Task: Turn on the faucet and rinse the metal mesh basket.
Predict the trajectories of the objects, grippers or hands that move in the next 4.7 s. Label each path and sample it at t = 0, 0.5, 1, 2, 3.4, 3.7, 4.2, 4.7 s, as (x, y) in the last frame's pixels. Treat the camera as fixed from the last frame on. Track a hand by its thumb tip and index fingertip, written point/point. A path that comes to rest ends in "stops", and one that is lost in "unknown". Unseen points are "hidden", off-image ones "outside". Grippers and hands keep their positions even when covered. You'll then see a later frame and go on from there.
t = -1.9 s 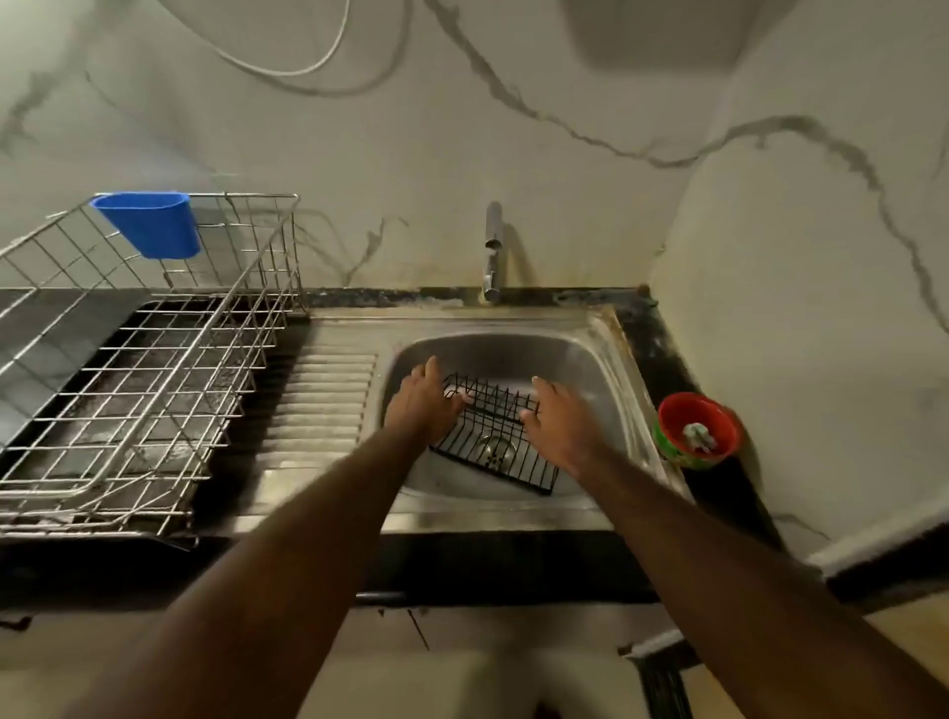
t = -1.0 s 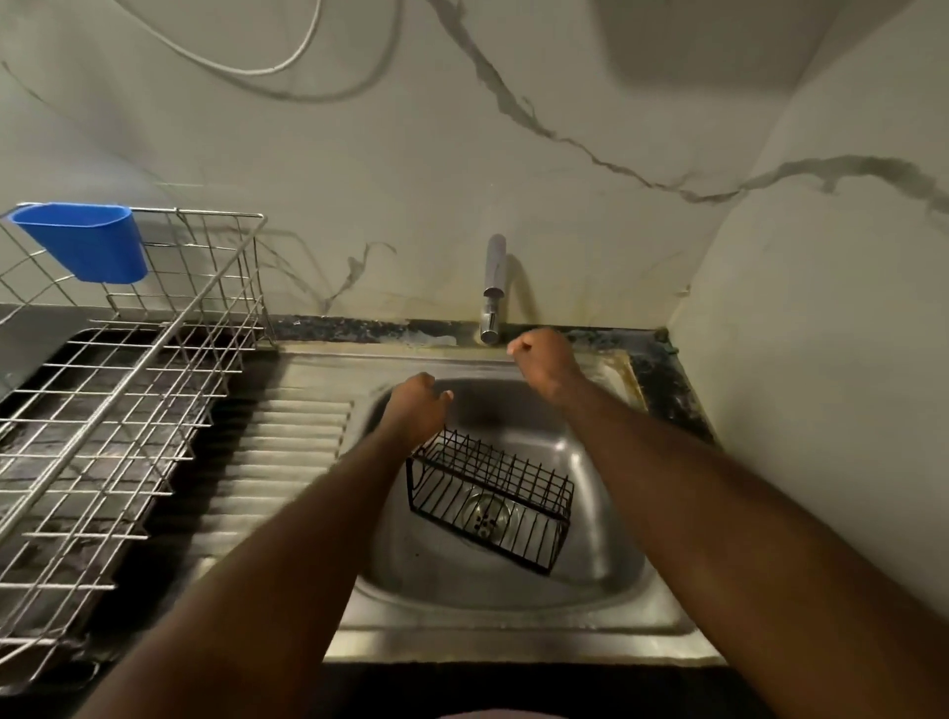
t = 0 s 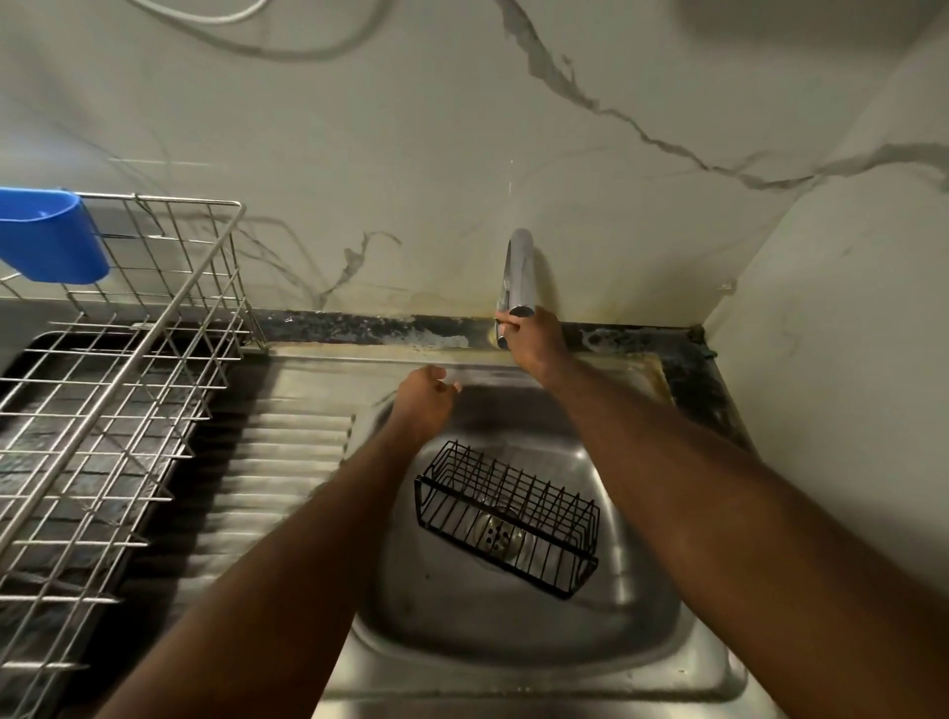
black wire mesh basket: (507, 516) (507, 516) (505, 516) (510, 506) (493, 422) (487, 425) (488, 448) (501, 435)
left hand: (453, 382)/(440, 368) (439, 426)/(435, 428) (435, 473)/(423, 476) (444, 452)/(434, 471) (399, 432)/(410, 449) (390, 454)/(401, 466) (399, 514)/(409, 513) (434, 523)/(439, 518)
right hand: (502, 324)/(513, 324) (503, 428)/(498, 425) (499, 390)/(498, 383) (521, 511)/(514, 450) (594, 394)/(594, 382) (577, 383)/(576, 375) (566, 379)/(556, 369) (555, 355)/(535, 335)

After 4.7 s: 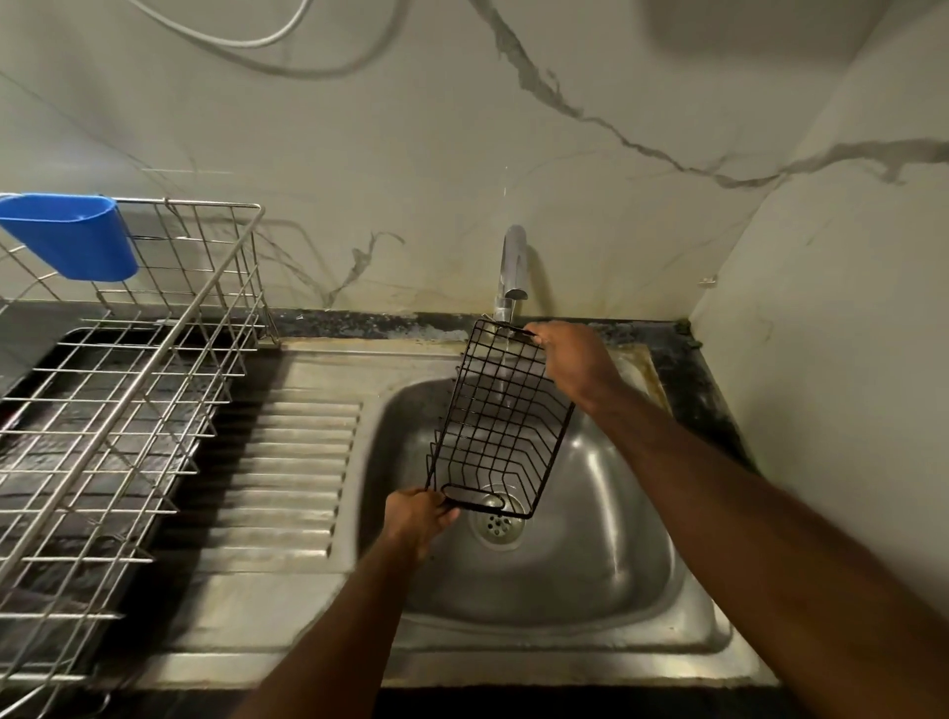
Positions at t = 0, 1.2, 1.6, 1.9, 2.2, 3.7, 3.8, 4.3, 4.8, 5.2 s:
black wire mesh basket: (500, 420) (515, 403) (502, 408) (508, 411) (518, 413) (471, 379) (470, 382) (471, 409) (503, 412) (498, 382)
left hand: (439, 501)/(442, 497) (442, 383)/(453, 394) (430, 418)/(440, 417) (438, 419)/(447, 420) (447, 412)/(455, 412) (427, 451)/(424, 442) (431, 459)/(428, 447) (477, 498)/(502, 515) (444, 409)/(444, 413) (471, 381)/(433, 367)
right hand: (548, 339)/(530, 322) (543, 333)/(541, 300) (524, 339)/(516, 319) (537, 343)/(531, 322) (549, 345)/(546, 324) (562, 356)/(567, 338) (559, 346)/(562, 331) (548, 334)/(538, 314) (525, 344)/(494, 329) (514, 330)/(499, 317)

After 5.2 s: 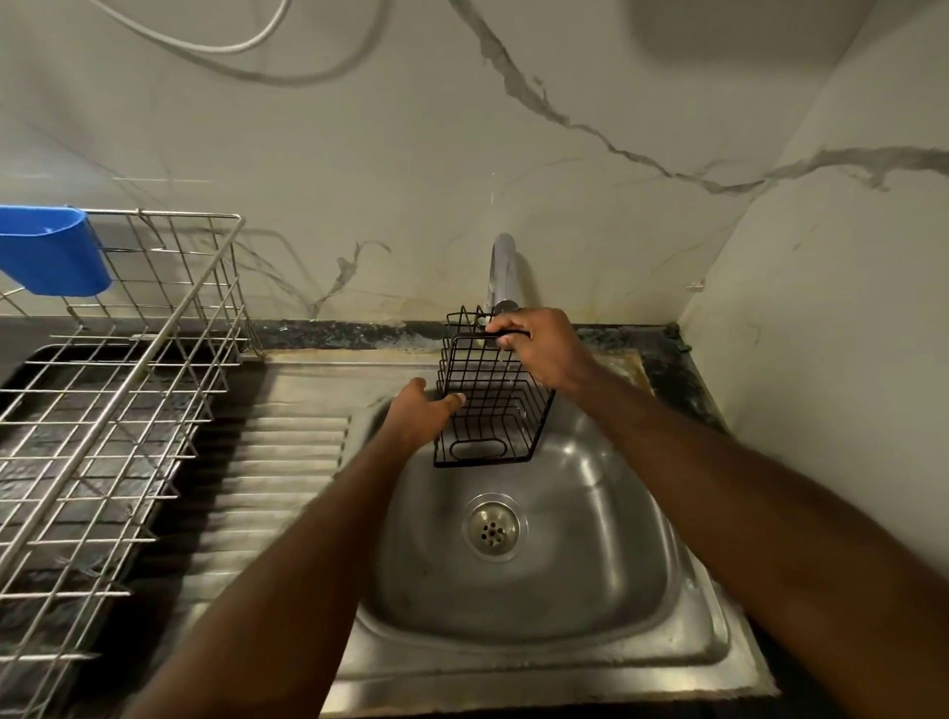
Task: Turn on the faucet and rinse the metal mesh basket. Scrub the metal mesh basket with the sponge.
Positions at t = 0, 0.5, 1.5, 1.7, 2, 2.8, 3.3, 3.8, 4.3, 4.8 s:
black wire mesh basket: (489, 393) (498, 446) (507, 443) (506, 443) (506, 444) (536, 479) (598, 497) (563, 515) (573, 550) (590, 564)
left hand: (462, 392)/(422, 379) (444, 441)/(452, 454) (461, 466)/(460, 468) (461, 465)/(460, 466) (463, 468)/(463, 469) (514, 542)/(525, 537) (441, 471)/(443, 493) (462, 546)/(474, 530) (466, 567)/(481, 571) (477, 589)/(472, 532)
right hand: (505, 340)/(489, 327) (488, 354)/(481, 338) (499, 324)/(502, 322) (499, 330)/(496, 329) (526, 345)/(526, 337) (617, 486)/(658, 452) (709, 484)/(702, 450) (715, 467)/(706, 485) (737, 567)/(748, 531) (722, 553)/(745, 523)

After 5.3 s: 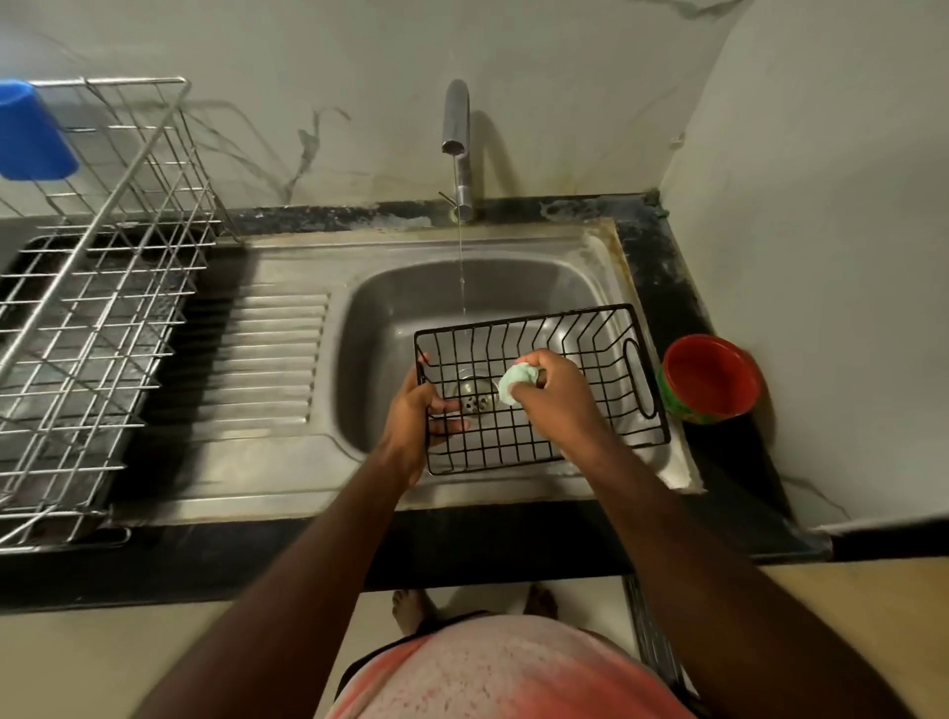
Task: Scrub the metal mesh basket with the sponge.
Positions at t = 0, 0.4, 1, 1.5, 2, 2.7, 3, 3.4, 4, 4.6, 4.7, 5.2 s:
black wire mesh basket: (537, 390) (525, 378) (542, 376) (540, 363) (528, 350) (520, 344) (534, 349) (521, 352) (512, 357) (520, 358) (519, 356) (505, 335)
small pale green sponge: (517, 383) (521, 330) (471, 318) (431, 307) (418, 316) (420, 417) (422, 342) (427, 341) (414, 339) (428, 334) (426, 336) (414, 382)
left hand: (434, 404)/(428, 359) (431, 393)/(422, 355) (431, 342)/(439, 342) (426, 329)/(452, 335) (407, 326)/(443, 334) (403, 325)/(425, 322) (403, 332)/(445, 341) (401, 336)/(430, 341) (393, 334)/(424, 343) (400, 330)/(436, 345) (403, 329)/(439, 344) (411, 354)/(423, 356)
right hand: (516, 386)/(513, 364) (518, 337)/(536, 325) (476, 324)/(487, 315) (438, 316)/(443, 301) (425, 321)/(429, 311) (430, 420)/(418, 411) (419, 348)/(418, 344) (429, 343)/(432, 335) (420, 344)/(422, 332) (419, 347)/(429, 336) (418, 354)/(426, 337) (411, 391)/(414, 384)

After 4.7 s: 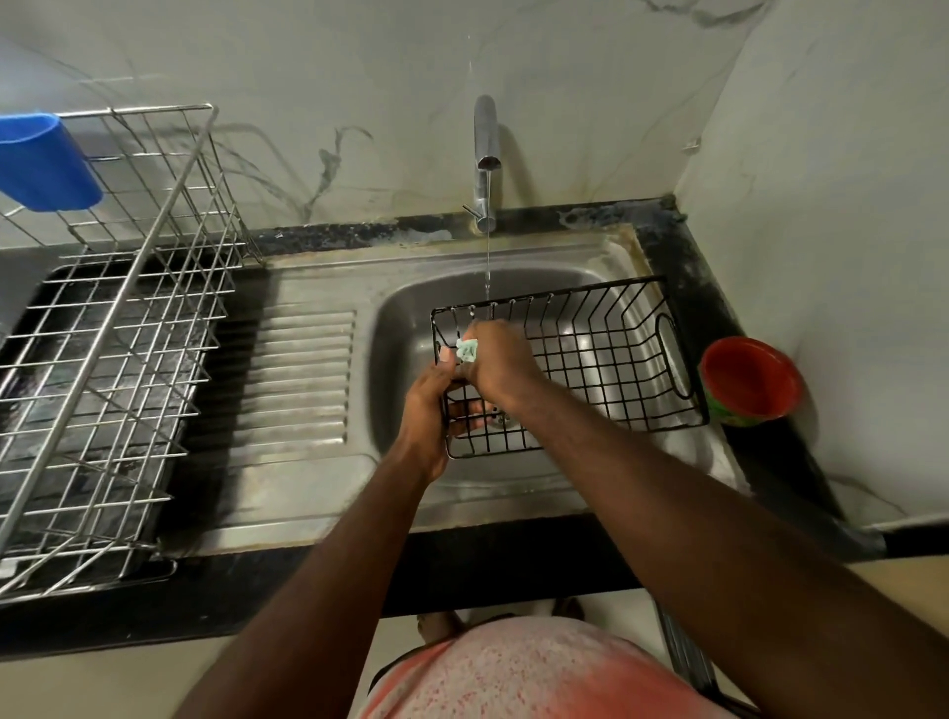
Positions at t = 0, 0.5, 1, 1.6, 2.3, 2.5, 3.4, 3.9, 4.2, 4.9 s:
black wire mesh basket: (565, 368) (548, 347) (539, 378) (550, 410) (550, 413) (550, 414) (555, 418) (526, 416) stops
small pale green sponge: (467, 351) (458, 399) (458, 441) (479, 446) (465, 473) (478, 447) (510, 469) (515, 455) (526, 472) (546, 446)
left hand: (449, 346)/(480, 358) (454, 370)/(466, 372) (444, 403)/(449, 371) (444, 428)/(448, 362) (445, 415)/(450, 362) (447, 416)/(451, 361) (445, 412)/(449, 368) (431, 416)/(426, 364) stops
right hand: (457, 370)/(463, 351) (454, 407)/(456, 399) (460, 452)/(453, 437) (475, 453)/(474, 438) (467, 482)/(455, 471) (480, 458)/(468, 449) (519, 471)/(502, 463) (523, 456)/(504, 454) (534, 471)/(515, 472) (560, 451)/(540, 445)

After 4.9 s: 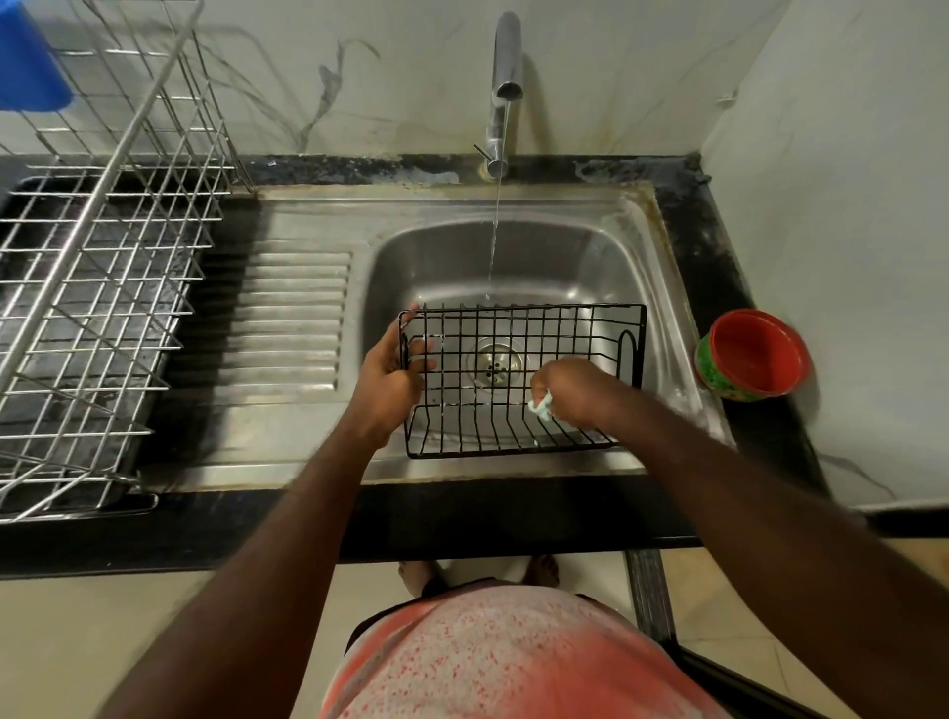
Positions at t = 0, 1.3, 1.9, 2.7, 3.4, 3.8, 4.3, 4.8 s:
black wire mesh basket: (523, 379) (520, 375) (520, 374) (521, 374) (521, 373) (519, 374) (512, 369) (514, 328)
small pale green sponge: (541, 406) (549, 415) (571, 425) (554, 419) (486, 452) (586, 428) (570, 394) (525, 411)
left hand: (427, 372)/(423, 310) (424, 363)/(421, 309) (425, 365)/(419, 309) (429, 359)/(425, 309) (425, 365)/(420, 311) (421, 368)/(416, 311) (414, 359)/(414, 304) (450, 258)/(450, 250)
right hand: (556, 412)/(536, 405) (554, 417)/(533, 409) (588, 416)/(579, 413) (564, 416)/(546, 416) (492, 453)/(473, 446) (596, 435)/(578, 433) (575, 404)/(561, 398) (530, 412)/(516, 404)

